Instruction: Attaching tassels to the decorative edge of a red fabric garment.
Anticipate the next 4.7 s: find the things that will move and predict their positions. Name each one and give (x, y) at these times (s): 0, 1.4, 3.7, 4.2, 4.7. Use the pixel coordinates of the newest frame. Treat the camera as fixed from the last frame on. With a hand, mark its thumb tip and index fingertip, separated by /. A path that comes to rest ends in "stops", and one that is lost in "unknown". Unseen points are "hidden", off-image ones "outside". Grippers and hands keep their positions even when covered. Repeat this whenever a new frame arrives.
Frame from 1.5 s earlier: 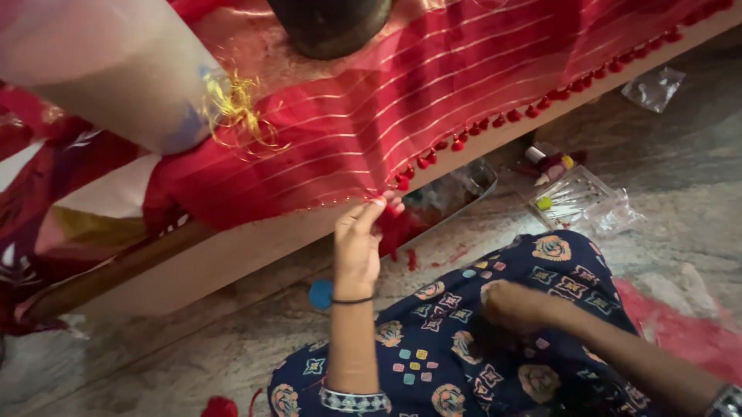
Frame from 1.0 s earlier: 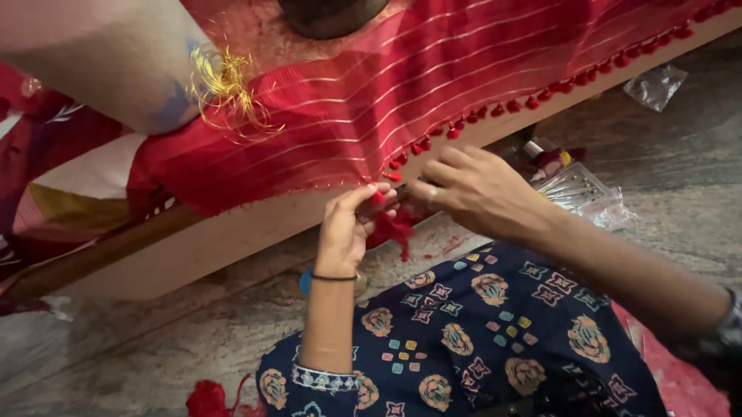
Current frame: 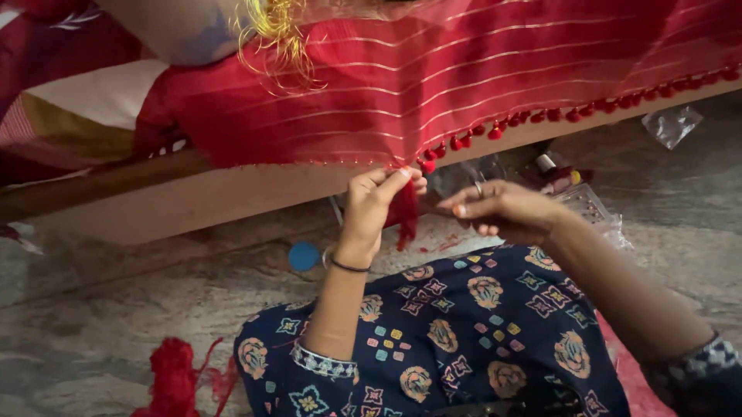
dark comb: (446, 212) (481, 349) stops
red tassel thread bundle: (406, 211) (411, 176) (410, 202) (409, 205) (407, 210)
right hand: (458, 217)/(445, 216) (413, 185)/(396, 186) unknown

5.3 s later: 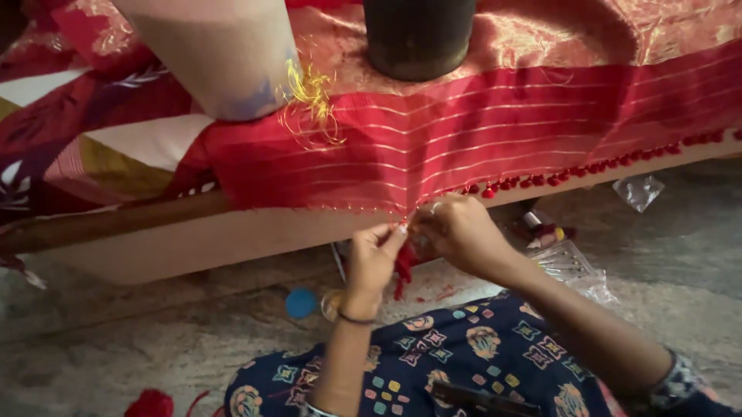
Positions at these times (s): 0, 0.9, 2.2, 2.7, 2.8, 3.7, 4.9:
red tassel thread bundle: (403, 261) (406, 247) (412, 252) (410, 249) (412, 252) (403, 236) (414, 240)
right hand: (424, 227)/(418, 221) (413, 241)/(408, 226) (439, 233)/(434, 225) (423, 236)/(417, 223) (424, 233)/(417, 224) (424, 220)/(414, 212) (437, 235)/(428, 228)

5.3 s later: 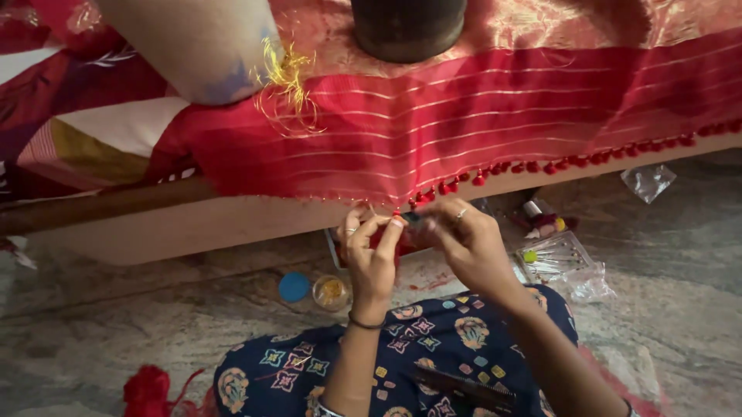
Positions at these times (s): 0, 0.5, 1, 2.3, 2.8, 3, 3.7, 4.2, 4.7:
red tassel thread bundle: (400, 236) (399, 231) (404, 238) (403, 241) (402, 239) (400, 238) (406, 236) (398, 238) (414, 230)
left hand: (397, 223)/(399, 224) (397, 223)/(394, 227) (400, 228)/(388, 228) (394, 213)/(397, 214) (394, 215)/(399, 219) (390, 212)/(395, 214) (397, 212)/(396, 212) (388, 212)/(391, 211) (410, 214)/(410, 212)
right hand: (430, 223)/(419, 215) (413, 224)/(414, 222) (413, 212)/(409, 217) (417, 217)/(416, 219) (415, 220)/(412, 215) (415, 226)/(415, 224) (409, 222)/(410, 206) (422, 218)/(422, 222) (425, 218)/(425, 217)

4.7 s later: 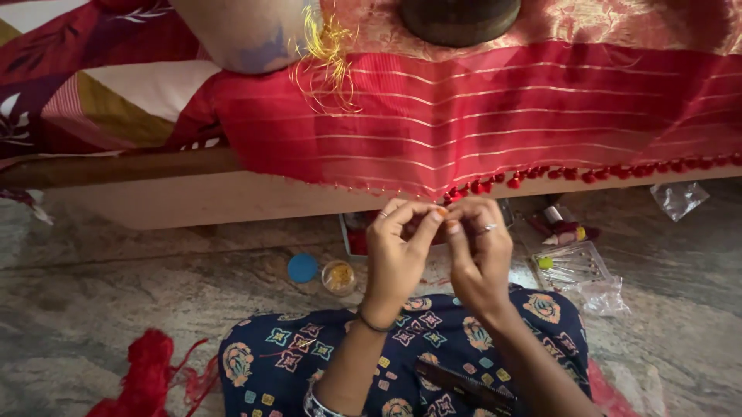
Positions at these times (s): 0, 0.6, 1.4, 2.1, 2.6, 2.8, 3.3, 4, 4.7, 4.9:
large black-handled scissors: hidden hidden hidden hidden outside outside (543, 343) (494, 291) (496, 292) (513, 300)
red tassel thread bundle: (439, 229) (437, 226) (443, 229) (433, 240) (410, 215) (421, 210) (428, 218) (420, 239) (425, 234) (412, 227)
left hand: (437, 212)/(438, 210) (429, 205)/(422, 202) (424, 199)/(419, 200) (426, 196)/(433, 212) (418, 210)/(404, 194) (413, 198)/(407, 204) (427, 191)/(409, 182) (405, 210)/(410, 209) (408, 206)/(409, 205) (421, 198)/(421, 192)
right hand: (453, 218)/(453, 217) (446, 206)/(443, 196) (466, 207)/(469, 202) (453, 200)/(453, 200) outside outside (540, 381)/(547, 377) (520, 328)/(532, 342) (512, 328)/(520, 344) (538, 337)/(543, 351)

